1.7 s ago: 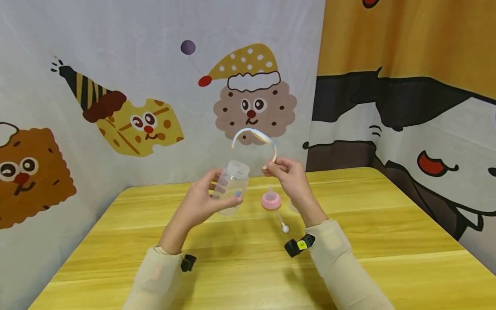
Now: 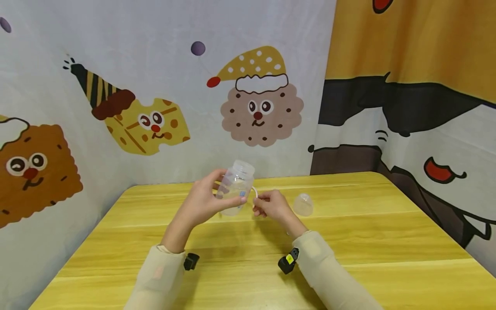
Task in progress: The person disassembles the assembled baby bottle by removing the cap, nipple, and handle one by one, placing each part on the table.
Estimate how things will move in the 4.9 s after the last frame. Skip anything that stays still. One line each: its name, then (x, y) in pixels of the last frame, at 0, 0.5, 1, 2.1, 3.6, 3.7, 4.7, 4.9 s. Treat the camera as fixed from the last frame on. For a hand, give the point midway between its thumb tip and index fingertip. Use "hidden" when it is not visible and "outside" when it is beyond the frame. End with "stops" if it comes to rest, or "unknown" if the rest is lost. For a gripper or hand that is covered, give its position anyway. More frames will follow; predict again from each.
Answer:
clear baby bottle body: (237, 187) (238, 188) (238, 188) (239, 190) (234, 184) (234, 184) (210, 175) (209, 176)
white curved bottle handle: (242, 186) (240, 191) (239, 193) (240, 196) stops
left hand: (239, 187) (241, 189) (242, 188) (243, 189) (237, 184) (237, 183) (213, 174) (212, 175)
right hand: (255, 201) (254, 206) (254, 209) (255, 211) (264, 178) (265, 177) (269, 173) (268, 173)

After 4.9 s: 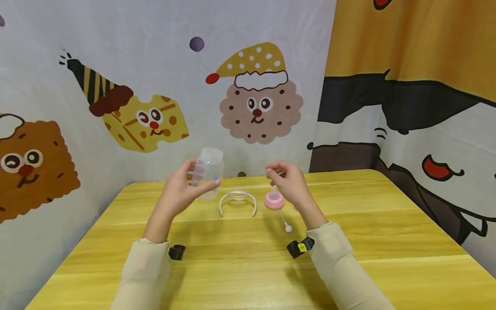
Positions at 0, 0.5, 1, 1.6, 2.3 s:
clear baby bottle body: (208, 173) (203, 174) (200, 177) (196, 187) (196, 193)
left hand: (212, 172) (206, 172) (200, 176) (197, 186) (195, 191)

